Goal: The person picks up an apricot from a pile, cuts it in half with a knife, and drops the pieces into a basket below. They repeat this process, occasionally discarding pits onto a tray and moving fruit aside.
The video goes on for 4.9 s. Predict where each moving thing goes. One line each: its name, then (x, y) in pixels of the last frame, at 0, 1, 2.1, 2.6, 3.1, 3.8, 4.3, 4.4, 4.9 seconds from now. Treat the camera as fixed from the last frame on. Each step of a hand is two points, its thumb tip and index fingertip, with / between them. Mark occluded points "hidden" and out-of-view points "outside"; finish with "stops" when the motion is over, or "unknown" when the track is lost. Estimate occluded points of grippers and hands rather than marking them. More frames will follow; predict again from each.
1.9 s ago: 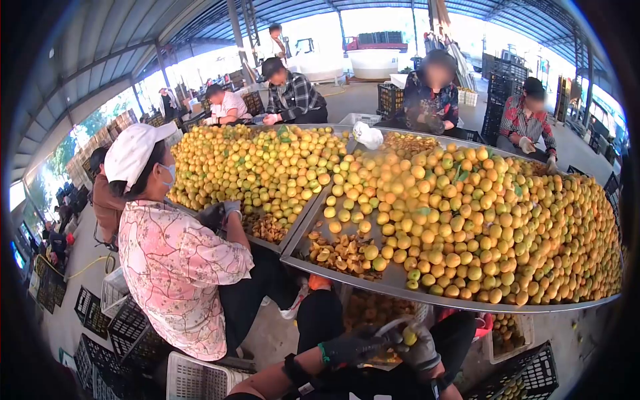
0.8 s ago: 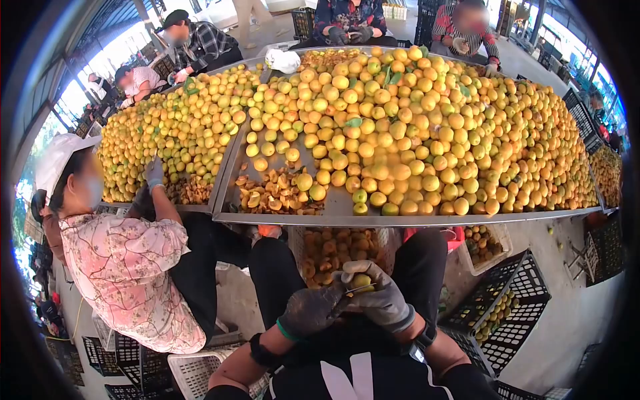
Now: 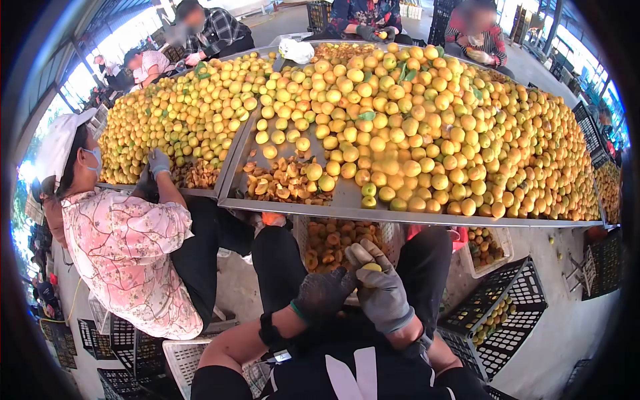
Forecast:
curved knife with red handle: (352, 275) hidden hidden (356, 257) (337, 253) (336, 254) (321, 247) stops
yellow apricot: (371, 270) (361, 252) (362, 255) (354, 256) (378, 270) (375, 270) (365, 271) stops
left hand: (351, 289)/(354, 274) (351, 266)/(351, 243) (347, 268)/(355, 242) (352, 271)/(353, 248) (346, 273)/(346, 259) (344, 270)/(342, 261) (334, 265)/(332, 260) (334, 265)/(333, 260) (330, 263)/(332, 254)
right hand: (366, 270)/(365, 242) (361, 255)/(353, 238) (358, 263)/(354, 254) (355, 275)/(352, 266) (387, 265)/(380, 260) (374, 263)/(378, 265) (365, 271)/(362, 264) (364, 275)/(362, 265) (362, 264)/(357, 253)

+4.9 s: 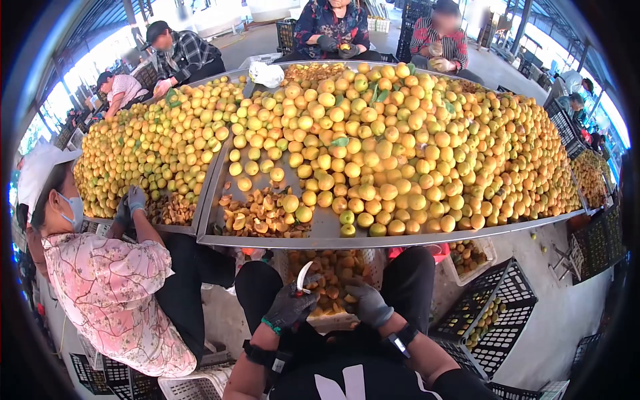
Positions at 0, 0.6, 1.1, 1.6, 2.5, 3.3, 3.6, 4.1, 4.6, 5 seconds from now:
curved knife with red handle: (301, 280) (252, 281) (255, 286) (248, 289) (257, 294) (250, 289) (245, 292) (246, 296) (243, 298) (254, 292)
yellow apricot: (352, 295) (309, 262) hidden hidden hidden hidden hidden hidden hidden hidden
left hand: (316, 297)/(317, 288) (266, 292)/(270, 271) (270, 295)/(271, 276) (262, 300)/(266, 285) (269, 303)/(273, 289) (263, 302)/(270, 284) (257, 304)/(264, 285) (256, 305)/(264, 289) (255, 307)/(262, 291) (268, 303)/(273, 286)
right hand: (347, 292)/(342, 282) (309, 253)/(300, 250) (354, 279)/(352, 274) (338, 285)/(341, 278) (335, 276)/(338, 277) (280, 225)/(276, 228) (303, 214)/(302, 210) (253, 205)/(252, 198) (265, 235)/(265, 231) (348, 281)/(347, 278)

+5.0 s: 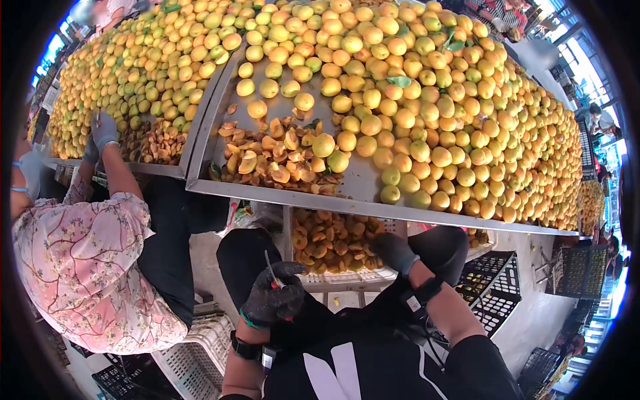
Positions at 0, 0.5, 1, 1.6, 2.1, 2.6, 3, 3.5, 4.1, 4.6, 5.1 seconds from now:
curved knife with red handle: (273, 277) (272, 273) (279, 269) (284, 268) (337, 267) (385, 287) (381, 297) (389, 309) (390, 326) (393, 325) (405, 319)
yellow apricot: (323, 145) (323, 145) (323, 145) (328, 141) (389, 254) (402, 286) (397, 291) (418, 302) (412, 311) (405, 319) (405, 315)
left hand: (294, 294)/(299, 268) (293, 289)/(297, 265) (300, 284)/(304, 262) (304, 284)/(310, 260) (346, 286)/(348, 268) (377, 305)/(375, 284) (388, 313)/(378, 286) (389, 326)/(386, 302) (397, 340)/(396, 318) (398, 343)/(393, 318) (396, 334)/(394, 318)
right hand: (371, 248)/(369, 244) (362, 246)/(359, 237) (350, 262)/(347, 256) (333, 148)/(333, 128) (407, 265)/(395, 239) (405, 294)/(402, 282) (408, 290)/(397, 286) (434, 323)/(422, 288) (418, 339)/(414, 305) (416, 331)/(413, 310) (398, 342)/(399, 311)

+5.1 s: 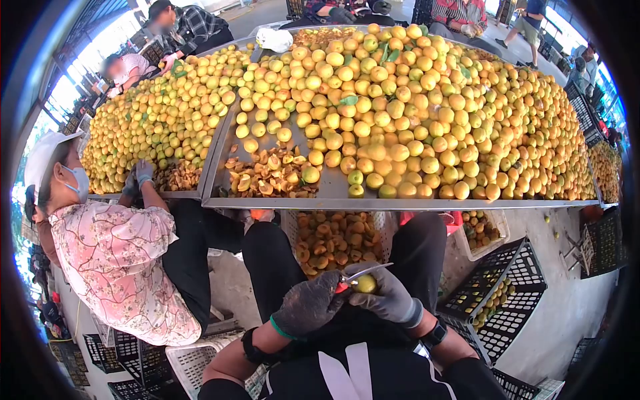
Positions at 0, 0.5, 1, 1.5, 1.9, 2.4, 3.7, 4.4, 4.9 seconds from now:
curved knife with red handle: (352, 278) (347, 279) (349, 288) (343, 275) (337, 266) (327, 278) (330, 290) (340, 278) (344, 272)
yellow apricot: (365, 284) (360, 284) (360, 292) (353, 290) (352, 274) (370, 271) (361, 274) (357, 265) (353, 262)
left hand: (347, 294)/(339, 276) (337, 298)/(334, 275) (338, 306)/(337, 286) (342, 296)/(338, 278) (341, 292)/(334, 268) (334, 289)/(321, 271) (335, 304)/(327, 276) (338, 291)/(329, 271) (348, 292)/(339, 275)
right hand: (351, 302)/(350, 273) (347, 302)/(347, 277) (345, 307)/(347, 281) (336, 306)/(345, 281) (346, 287)/(347, 265) (368, 283)/(367, 250) (351, 293)/(355, 266) (357, 273)/(343, 254) (357, 269)/(347, 249)

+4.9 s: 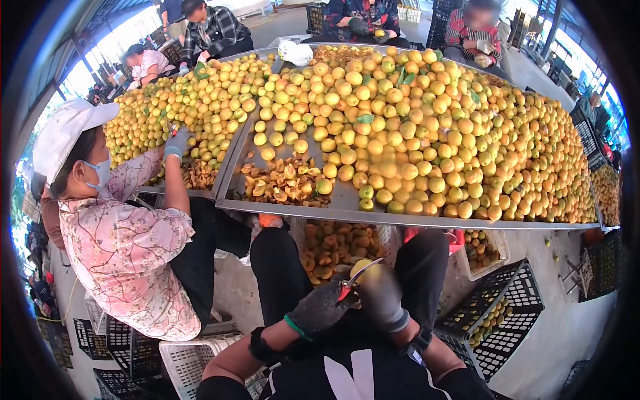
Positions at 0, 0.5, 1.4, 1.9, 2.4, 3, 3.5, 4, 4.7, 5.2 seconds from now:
curved knife with red handle: (353, 279) (348, 292) (334, 264) (348, 289) (348, 297) (354, 293) (352, 287) (349, 290) (343, 301) (343, 304)
yellow apricot: (363, 270) (358, 276) (373, 273) (376, 276) (373, 289) (370, 286) (368, 279) (362, 279) (360, 288) (357, 299)
left hand: (355, 298)/(347, 282) (344, 301)/(337, 278) (344, 285)/(332, 268) (346, 303)/(339, 286) (339, 309)/(338, 284) (343, 306)/(345, 282) (346, 300)/(344, 281) (349, 310)/(343, 283) (349, 309)/(352, 264) (350, 313)/(360, 281)
right hand: (367, 277)/(358, 259) (355, 285)/(348, 261) (381, 266)/(370, 256) (389, 281)/(376, 257) (375, 298)/(366, 272) (370, 289)/(360, 272) (363, 287)/(355, 267) (359, 282)/(353, 266) (351, 297)/(351, 276) (347, 313)/(347, 290)

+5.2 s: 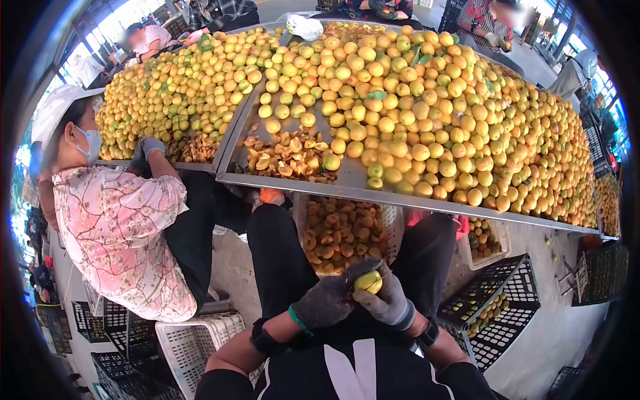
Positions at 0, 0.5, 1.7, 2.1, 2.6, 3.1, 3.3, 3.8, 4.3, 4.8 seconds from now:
curved knife with red handle: (350, 287) (354, 281) hidden hidden (340, 246) (342, 250) (331, 242) (323, 240) (307, 224) (305, 229)
yellow apricot: (367, 283) (365, 272) (360, 276) (363, 276) (379, 272) (366, 239) (375, 254) (363, 269) (351, 284) (357, 289)
left hand: (357, 298)/(369, 263) (366, 301)/(363, 255) (357, 287)/(366, 248) (360, 290)/(367, 261) (350, 275)/(357, 260) (356, 273)/(358, 267) (351, 268)/(356, 256) (345, 258)/(352, 230) (332, 232)/(332, 221) (333, 230)/(329, 219)
right hand: (355, 297)/(356, 272) (369, 275)/(360, 267) (349, 287)/(354, 270) (353, 285)/(356, 268) (375, 282)/(361, 263) (369, 249)/(364, 231) (381, 255)/(366, 245) (335, 294)/(327, 294) (350, 292)/(346, 272) (348, 297)/(345, 278)

